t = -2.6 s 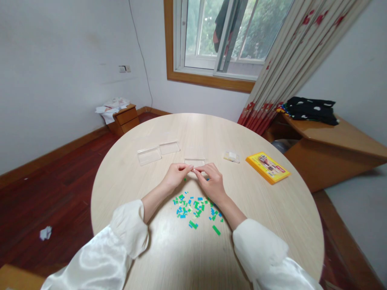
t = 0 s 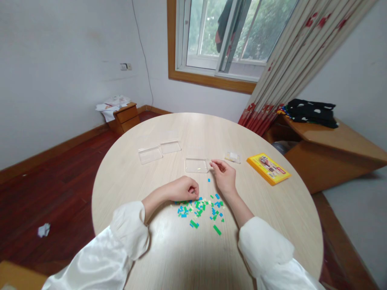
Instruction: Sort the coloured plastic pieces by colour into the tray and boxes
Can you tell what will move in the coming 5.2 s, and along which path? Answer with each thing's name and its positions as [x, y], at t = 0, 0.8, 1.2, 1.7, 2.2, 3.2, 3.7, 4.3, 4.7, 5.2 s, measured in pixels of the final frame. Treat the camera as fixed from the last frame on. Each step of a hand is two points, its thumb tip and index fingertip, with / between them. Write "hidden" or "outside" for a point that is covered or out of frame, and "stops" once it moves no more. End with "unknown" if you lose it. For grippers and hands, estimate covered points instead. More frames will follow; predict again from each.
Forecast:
small pale yellow plastic piece: hidden [184, 204] [186, 202] [192, 186] [188, 164] hidden hidden hidden hidden hidden
small pale yellow plastic piece: hidden hidden hidden hidden hidden [203, 200] [204, 200] [211, 164] hidden hidden
left hand: [197, 199]/[195, 201] [181, 205]/[184, 208] [183, 203]/[185, 208] [192, 186]/[191, 189] [188, 163]/[187, 166] [185, 161]/[174, 169] [177, 195]/[175, 194] [170, 208]/[169, 202] [170, 207]/[171, 205] [174, 200]/[174, 203]
right hand: [212, 162]/[210, 161] [212, 164]/[212, 156] [212, 164]/[212, 156] [211, 164]/[211, 157] [209, 164]/[208, 157] [203, 203]/[202, 201] [205, 204]/[205, 203] [211, 163]/[209, 163] [217, 159]/[218, 152] [219, 160]/[219, 153]

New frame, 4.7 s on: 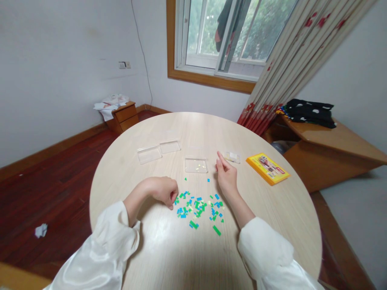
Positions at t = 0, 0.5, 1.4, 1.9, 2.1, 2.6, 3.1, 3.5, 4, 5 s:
small pale yellow plastic piece: [172, 208] [177, 202] [189, 162] hidden hidden hidden hidden hidden hidden hidden
small pale yellow plastic piece: hidden hidden hidden [204, 202] [202, 202] [201, 200] [201, 202] [206, 171] hidden hidden
small pale yellow plastic piece: hidden hidden hidden hidden hidden hidden hidden hidden [200, 206] [192, 164]
left hand: [169, 208]/[170, 206] [173, 201]/[173, 204] [187, 161]/[187, 166] [188, 162]/[188, 167] [188, 162]/[188, 167] [193, 171]/[186, 180] [191, 176]/[183, 183] [197, 202]/[191, 204] [197, 206]/[200, 210] [192, 164]/[191, 169]
right hand: [217, 159]/[217, 152] [218, 160]/[219, 153] [203, 169]/[200, 169] [204, 205]/[202, 203] [204, 205]/[201, 204] [203, 201]/[201, 202] [202, 204]/[201, 204] [205, 172]/[206, 174] [205, 164]/[203, 161] [203, 166]/[208, 154]

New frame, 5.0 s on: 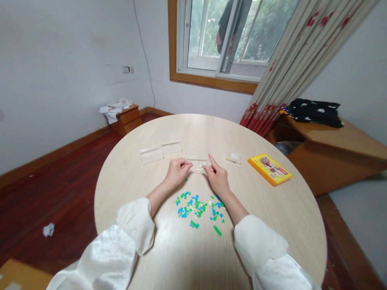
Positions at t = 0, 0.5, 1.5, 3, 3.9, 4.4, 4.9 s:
left hand: [192, 164]/[191, 169] [190, 163]/[190, 168] [190, 163]/[190, 168] [209, 199]/[207, 198] [193, 164]/[193, 164] [193, 163]/[189, 160] [185, 158]/[182, 170]
right hand: [203, 167]/[209, 155] [200, 195]/[200, 194] [203, 202]/[201, 204] [210, 163]/[211, 156] [212, 163]/[212, 155] [203, 169]/[201, 164] [193, 207]/[191, 208]

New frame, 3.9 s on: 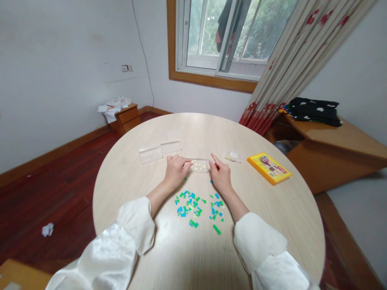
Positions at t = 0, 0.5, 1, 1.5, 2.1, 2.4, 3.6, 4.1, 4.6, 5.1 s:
small pale yellow plastic piece: hidden hidden [190, 207] [188, 207] [186, 211] [201, 169] hidden hidden hidden hidden
small pale yellow plastic piece: hidden hidden hidden hidden hidden hidden [196, 210] [193, 215] [196, 173] hidden
left hand: [191, 163]/[191, 163] [192, 162]/[188, 159] [184, 157]/[181, 169] [183, 157]/[181, 169] [183, 156]/[180, 169] [185, 160]/[180, 171] [195, 212]/[194, 213] [191, 218]/[191, 220] [196, 176]/[195, 178] [190, 163]/[189, 166]
right hand: [210, 162]/[211, 154] [202, 168]/[200, 163] [192, 206]/[190, 207] [190, 206]/[189, 208] [190, 206]/[190, 209] [200, 170]/[201, 172] [207, 163]/[207, 155] [206, 162]/[207, 155] [206, 164]/[205, 157] [197, 205]/[194, 205]

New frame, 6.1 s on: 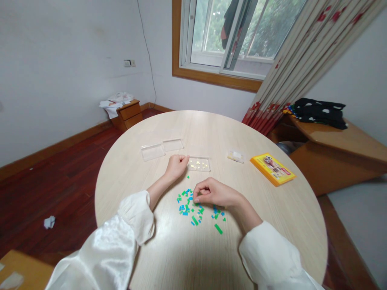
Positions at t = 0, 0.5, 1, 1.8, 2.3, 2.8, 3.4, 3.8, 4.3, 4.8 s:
small pale yellow plastic piece: [194, 201] [209, 163] hidden hidden hidden hidden hidden hidden hidden hidden
small pale yellow plastic piece: hidden hidden hidden [197, 214] [182, 186] [192, 161] hidden hidden hidden hidden
left hand: [189, 157]/[181, 166] [189, 188]/[185, 184] [197, 204]/[192, 203] [195, 214]/[196, 219] [183, 188]/[178, 187] [192, 161]/[191, 164] stops
right hand: [194, 202]/[195, 203] [210, 163]/[209, 165] [209, 162]/[211, 153] [209, 161]/[215, 151] [213, 161]/[218, 152] [202, 170]/[199, 166] [188, 209]/[183, 215] [192, 211]/[183, 214] [192, 209]/[186, 215] [192, 211]/[183, 215]

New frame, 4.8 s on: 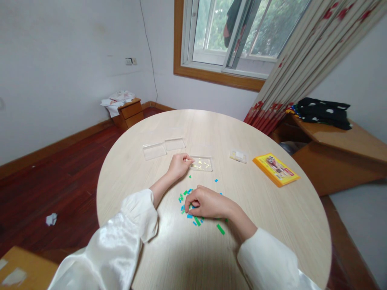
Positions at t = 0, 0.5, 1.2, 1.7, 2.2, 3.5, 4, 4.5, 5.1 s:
small pale yellow plastic piece: [186, 212] [184, 211] [210, 163] hidden hidden hidden hidden hidden hidden
small pale yellow plastic piece: hidden hidden hidden hidden [231, 208] [199, 156] hidden hidden hidden
left hand: [193, 160]/[191, 163] [193, 160]/[191, 163] [193, 160]/[191, 163] [198, 163]/[196, 167] [229, 210]/[230, 211] [200, 157]/[200, 156] [195, 158]/[194, 156] [190, 167]/[190, 168] [190, 172]/[192, 172]
right hand: [193, 211]/[185, 215] [190, 210]/[185, 216] [210, 162]/[209, 166] [216, 159]/[214, 155] [217, 159]/[216, 154] [217, 160]/[215, 155] [217, 160]/[215, 155] [220, 170]/[216, 165] [219, 178]/[213, 176]

